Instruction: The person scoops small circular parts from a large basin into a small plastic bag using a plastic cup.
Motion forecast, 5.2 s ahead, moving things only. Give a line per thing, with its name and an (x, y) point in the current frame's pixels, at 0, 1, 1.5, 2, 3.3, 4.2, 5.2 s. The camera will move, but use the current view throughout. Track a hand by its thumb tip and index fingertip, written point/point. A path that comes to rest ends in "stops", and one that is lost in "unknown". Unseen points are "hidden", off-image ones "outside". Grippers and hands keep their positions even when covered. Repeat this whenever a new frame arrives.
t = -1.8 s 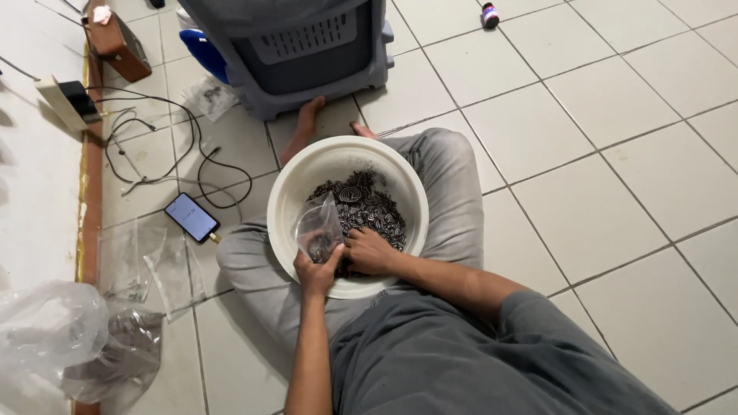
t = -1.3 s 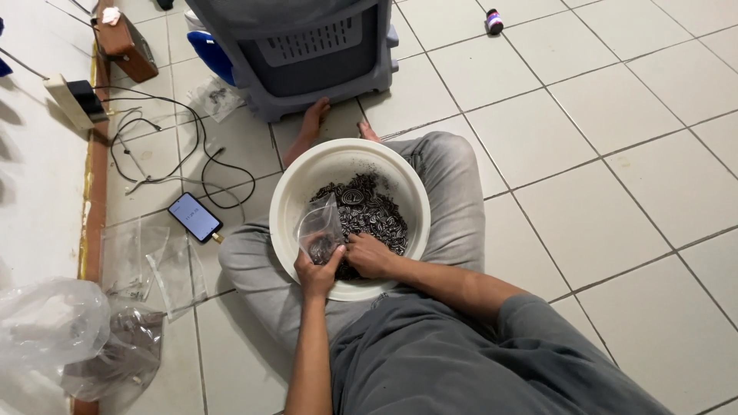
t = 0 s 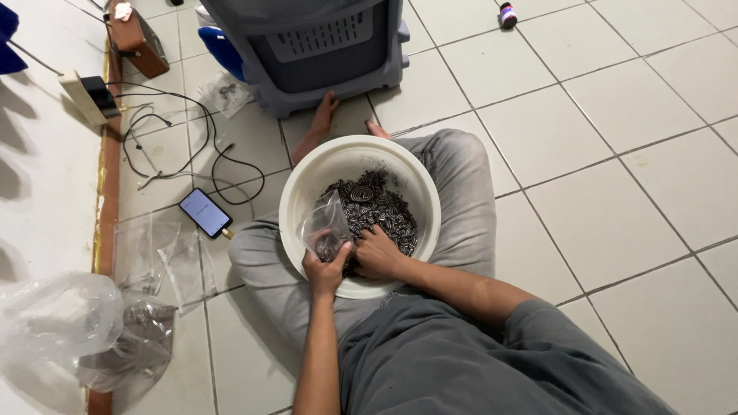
small clear plastic bag of dark pieces: (326, 232) (326, 230) (303, 244) (319, 208) (310, 222) (319, 220) (327, 221)
large white plastic basin: (360, 217) (360, 217) (360, 217) (360, 217) (363, 233) (354, 223) (354, 223)
left hand: (353, 245)/(331, 232) (352, 246)/(329, 233) (337, 240)/(313, 235) (345, 217)/(321, 208) (339, 237)/(314, 227) (346, 237)/(326, 226) (345, 239)/(327, 227)
right hand: (358, 268)/(362, 254) (356, 257)/(361, 256) (345, 279)/(352, 265) (373, 219)/(377, 196) (378, 204)/(396, 190) (380, 251)/(381, 233) (377, 230)/(378, 228)

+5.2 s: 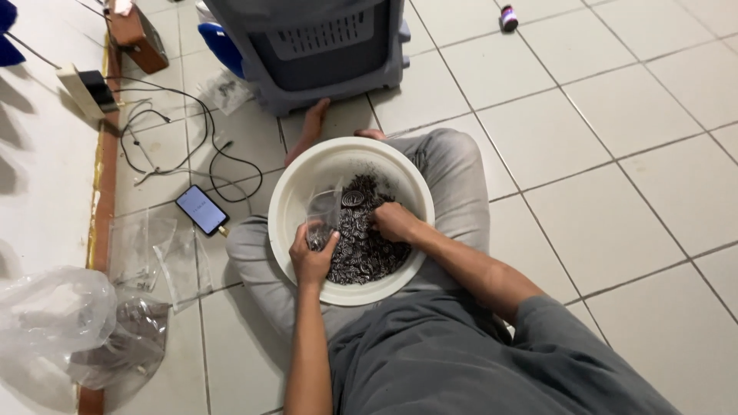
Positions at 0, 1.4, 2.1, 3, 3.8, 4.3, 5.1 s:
right hand: (373, 228)/(375, 225) (384, 249)/(387, 241) (391, 265)/(400, 244) (374, 255)/(380, 247) (374, 245)/(383, 238) (363, 243)/(368, 221) (377, 236)/(382, 243)

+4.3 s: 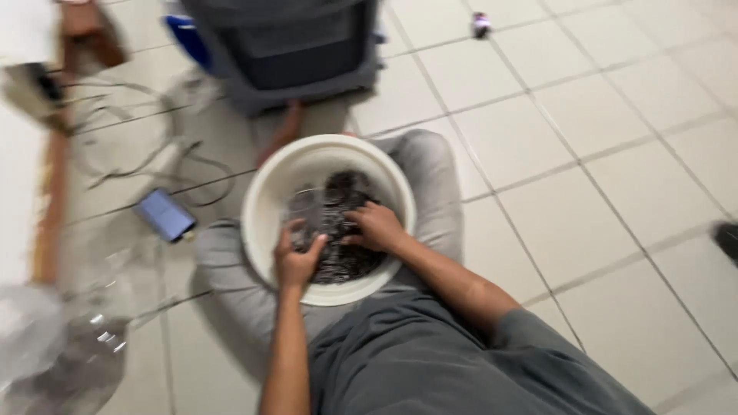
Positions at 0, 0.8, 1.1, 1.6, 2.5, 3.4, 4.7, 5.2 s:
small clear plastic bag of dark pieces: (307, 216) (305, 215) (301, 217) (294, 220) (302, 220) (305, 222) (325, 223) (330, 228)
small dark spiral piece: hidden hidden hidden hidden hidden (348, 225) (348, 184) (345, 194)
left hand: (324, 239)/(303, 222) (333, 239)/(302, 211) (330, 246)/(300, 216) (327, 243)/(302, 224) (332, 241)/(310, 225) (337, 242)/(318, 228) (340, 251)/(322, 231) (346, 254)/(327, 232)
right hand: (345, 243)/(351, 221) (358, 236)/(364, 243) (357, 243)/(363, 251) (362, 244)/(367, 246) (346, 239)/(347, 232) (347, 230)/(344, 223) (345, 192)/(342, 183) (342, 203)/(337, 191)

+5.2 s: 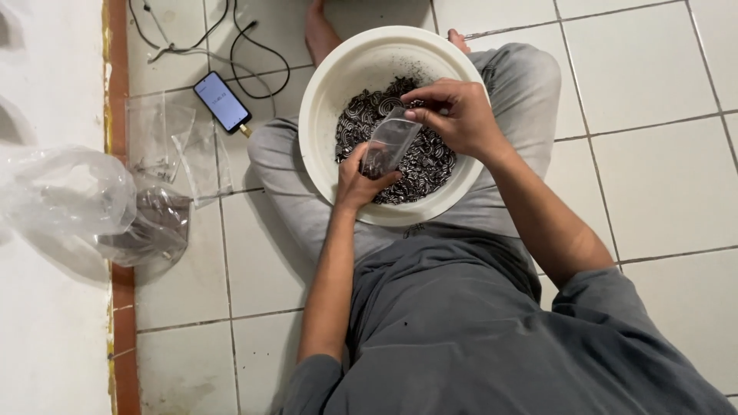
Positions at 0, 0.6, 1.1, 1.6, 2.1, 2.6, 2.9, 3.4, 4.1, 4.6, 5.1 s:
small clear plastic bag of dark pieces: (389, 145) (388, 145) (374, 136) (339, 123) (343, 124) (346, 124) (354, 125) (344, 118) (343, 124) stops
left hand: (403, 176)/(384, 149) (402, 177)/(382, 150) (393, 171)/(377, 147) (374, 148)/(362, 136) (393, 164)/(353, 129) (390, 162)/(350, 129) (394, 167)/(357, 131) (393, 160)/(350, 126) stops
right hand: (408, 116)/(404, 101) (403, 115)/(401, 94) (414, 102)/(411, 82) (406, 191)/(419, 171) (417, 176)/(421, 178) (415, 169)/(420, 166) (412, 164)/(415, 165) (409, 144)/(409, 138) (400, 187)/(404, 168) (401, 178)/(403, 171) (400, 178)/(402, 175)

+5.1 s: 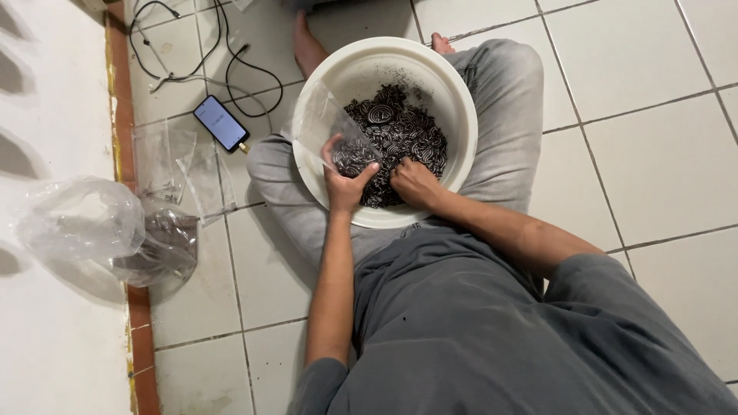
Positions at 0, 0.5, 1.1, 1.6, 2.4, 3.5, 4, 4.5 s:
small clear plastic bag of dark pieces: (337, 133) (336, 132) (356, 138) (366, 145) (332, 138) (342, 136) (344, 135) (358, 136)
small dark spiral piece: hidden (398, 149) (405, 103) (388, 108) hidden hidden hidden hidden
small dark spiral piece: hidden hidden hidden hidden hidden hidden (406, 149) (402, 107)
left hand: (385, 167)/(340, 136) (380, 165)/(339, 135) (387, 169)/(355, 138) (390, 172)/(364, 143) (377, 163)/(334, 131) (385, 174)/(346, 138) (386, 174)/(349, 138) (389, 171)/(359, 139)
right hand: (399, 180)/(400, 178) (398, 158)/(397, 149) (399, 116)/(399, 97) (385, 121)/(380, 102) (403, 139)/(403, 124) (414, 182)/(418, 185) (403, 158)/(403, 149) (401, 114)/(396, 105)

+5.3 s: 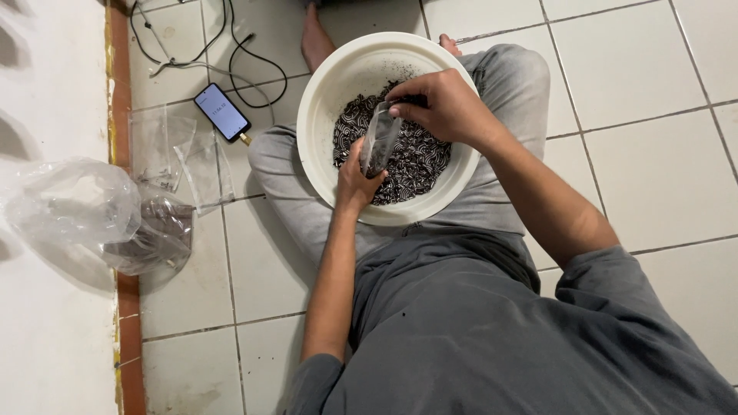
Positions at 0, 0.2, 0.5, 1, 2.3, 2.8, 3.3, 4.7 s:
small clear plastic bag of dark pieces: (379, 141) (379, 141) (344, 131) (344, 141) (357, 146) (350, 141) (344, 137) (363, 135)
left hand: (392, 169)/(369, 138) (389, 174)/(369, 140) (388, 164)/(349, 130) (350, 157)/(358, 142) (350, 156)/(369, 145) (345, 155)/(363, 141) (377, 159)/(353, 139) (386, 163)/(357, 141)
right hand: (393, 113)/(391, 104) (394, 111)/(392, 99) (403, 118)/(403, 109) (400, 201)/(413, 174) (408, 184)/(413, 187) (401, 163)/(403, 132) (401, 189)/(398, 179) (409, 129)/(403, 122)

